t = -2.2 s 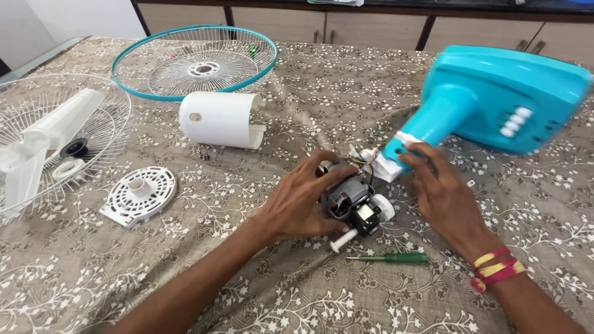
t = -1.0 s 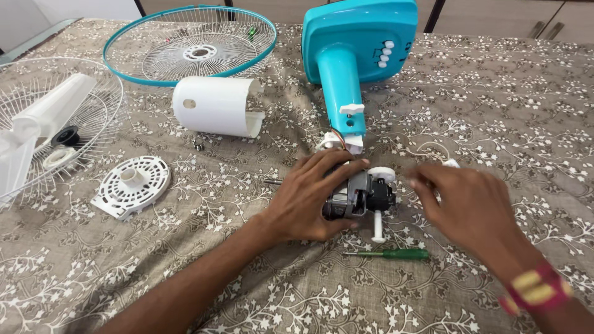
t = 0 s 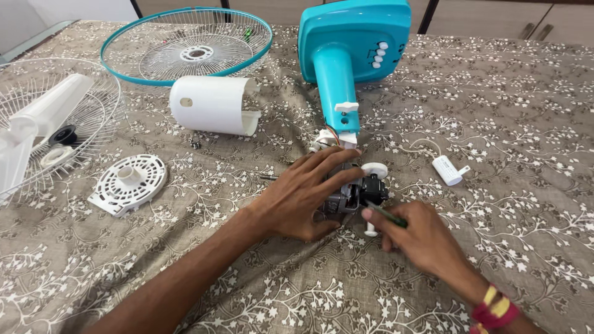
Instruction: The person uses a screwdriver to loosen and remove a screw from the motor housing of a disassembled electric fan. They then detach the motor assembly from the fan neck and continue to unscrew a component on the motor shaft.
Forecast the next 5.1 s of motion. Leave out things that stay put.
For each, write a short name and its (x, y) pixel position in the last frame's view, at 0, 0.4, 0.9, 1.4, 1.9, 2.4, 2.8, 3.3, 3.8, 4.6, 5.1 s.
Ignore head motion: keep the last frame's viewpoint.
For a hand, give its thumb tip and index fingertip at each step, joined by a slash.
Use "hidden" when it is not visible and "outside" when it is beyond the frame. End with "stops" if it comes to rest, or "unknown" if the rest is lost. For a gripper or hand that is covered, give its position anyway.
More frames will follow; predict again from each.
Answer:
black and grey fan motor assembly: (351, 194) (352, 185) (331, 162) (299, 138) (313, 137) (311, 134) (310, 137) (311, 136) (313, 136) (311, 135) (317, 137)
green-handled screwdriver: (384, 213) (395, 195) (375, 193) (382, 185) (373, 195) (349, 193) (346, 191) (339, 189) (338, 186) (336, 181) (341, 192)
left hand: (337, 226)/(363, 168) (351, 216)/(352, 155) (348, 183)/(313, 127) (343, 162)/(280, 112) (346, 174)/(302, 116) (343, 175)/(303, 114) (344, 173)/(304, 117) (341, 171)/(304, 115) (340, 169)/(300, 112) (337, 165)/(302, 112) (342, 169)/(303, 114)
right hand: (368, 215)/(386, 241) (372, 203)/(374, 224) (384, 201)/(362, 201) (382, 195)/(377, 187) (361, 198)/(368, 182) (340, 196)/(359, 182) (339, 194)/(353, 184) (332, 193)/(344, 184) (334, 190)/(347, 180) (337, 195)/(338, 181) (336, 189)/(346, 170)

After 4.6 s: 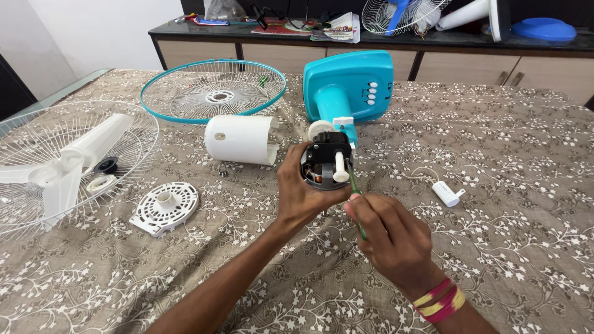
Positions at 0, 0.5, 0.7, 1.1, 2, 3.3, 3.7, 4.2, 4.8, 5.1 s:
black and grey fan motor assembly: (327, 161) (332, 163) (327, 161) (328, 164) (329, 168) (331, 169) (330, 168) (334, 169) (338, 169) (340, 167)
green-handled screwdriver: (355, 195) (359, 204) (358, 201) (367, 195) (365, 198) (373, 192) (378, 192) (378, 197) (378, 188) (384, 185)
left hand: (351, 187)/(318, 143) (355, 190)/(320, 144) (352, 187)/(318, 144) (355, 189)/(315, 145) (331, 161)/(320, 152) (333, 161)/(318, 150) (332, 161)/(318, 150) (339, 163)/(322, 154) (342, 162)/(324, 156) (345, 162)/(325, 154)
right hand: (353, 210)/(356, 197) (352, 205)/(361, 189) (351, 206)/(356, 190) (369, 206)/(361, 190) (359, 218)/(366, 210) (372, 198)/(377, 191) (377, 202)/(385, 189) (377, 214)/(369, 204) (383, 202)/(386, 194) (395, 207)/(385, 193)

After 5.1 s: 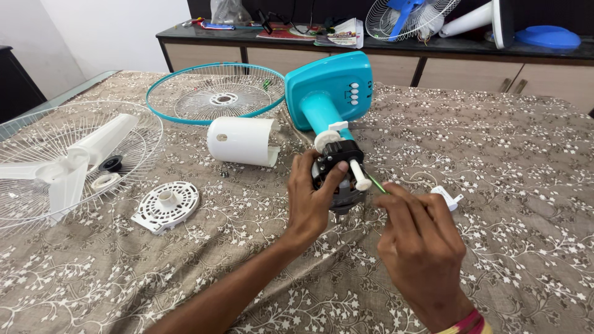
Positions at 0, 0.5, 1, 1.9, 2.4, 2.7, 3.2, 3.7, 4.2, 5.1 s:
black and grey fan motor assembly: (340, 173) (343, 174) (342, 175) (342, 175) (335, 174) (331, 174) (332, 176) (323, 178) (330, 177) (331, 176)
green-handled screwdriver: (382, 190) (383, 192) (390, 196) (374, 199) (424, 171) (397, 163) (412, 164) (382, 208) stops
left hand: (345, 167)/(326, 159) (349, 168)/(331, 159) (345, 167)/(331, 163) (346, 169)/(332, 164) (337, 167)/(327, 162) (329, 167)/(323, 152) (336, 176)/(326, 153) (335, 180)/(318, 152) (344, 175)/(320, 148) (345, 176)/(321, 150)
right hand: (393, 211)/(383, 198) (389, 206)/(391, 200) (392, 202)/(398, 191) (378, 218)/(369, 208) (428, 174)/(428, 163) (406, 164)/(401, 161) (415, 154)/(417, 154) (378, 207)/(385, 204) (379, 209)/(378, 207) (372, 214)/(369, 209)

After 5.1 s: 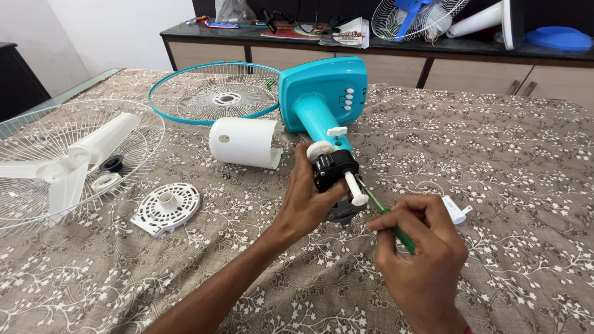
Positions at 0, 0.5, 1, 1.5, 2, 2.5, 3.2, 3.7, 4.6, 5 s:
black and grey fan motor assembly: (337, 180) (338, 180) (339, 180) (343, 178) (375, 169) (390, 171) stops
green-handled screwdriver: (387, 216) (384, 211) (386, 209) (394, 208) (432, 193) (468, 186) (439, 188) (439, 189) (436, 187) (431, 181)
left hand: (351, 180)/(326, 152) (352, 179)/(327, 152) (351, 178)/(327, 152) (358, 178)/(331, 148) (389, 168)/(358, 133) (383, 162)/(375, 125) (395, 157)/(384, 128) (396, 158)/(385, 129) (394, 156)/(384, 128) (393, 155)/(381, 123)
right hand: (380, 221)/(377, 216) (382, 218)/(387, 209) (388, 216)/(393, 204) (374, 214)/(402, 192) (427, 192)/(436, 183) (474, 193)/(470, 180) (437, 195)/(441, 182) (440, 195)/(439, 185) (432, 190)/(433, 182) (431, 186)/(433, 177)

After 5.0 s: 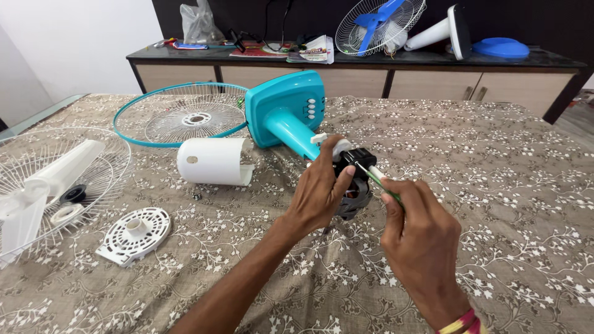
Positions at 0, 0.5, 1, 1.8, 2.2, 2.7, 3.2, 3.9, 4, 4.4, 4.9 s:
green-handled screwdriver: (386, 188) (393, 194) (393, 196) (398, 186) (392, 181) (396, 180) (399, 185) (395, 186) (396, 186) (398, 196) (396, 182)
left hand: (351, 165)/(339, 136) (363, 169)/(348, 140) (367, 171)/(345, 149) stops
right hand: (386, 193)/(387, 184) (391, 196)/(385, 179) (390, 203)/(382, 180) (405, 200)/(375, 163) (399, 186)/(401, 186) (406, 198)/(391, 170) (389, 184)/(398, 180) (397, 192)/(388, 177) (395, 189)/(385, 172) (389, 188)/(380, 168) (389, 185)/(388, 165)

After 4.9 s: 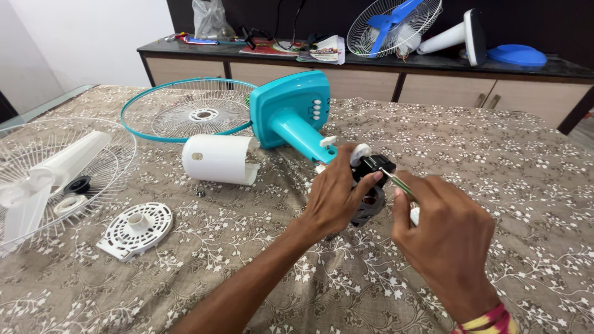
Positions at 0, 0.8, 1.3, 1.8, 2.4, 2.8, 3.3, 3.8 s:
right hand: (401, 193)/(400, 173) (417, 198)/(402, 180) (408, 196)/(401, 180) (408, 203)/(408, 193) (409, 201)/(402, 183) (399, 190)/(408, 184) (414, 196)/(407, 194) (407, 193)/(416, 189)

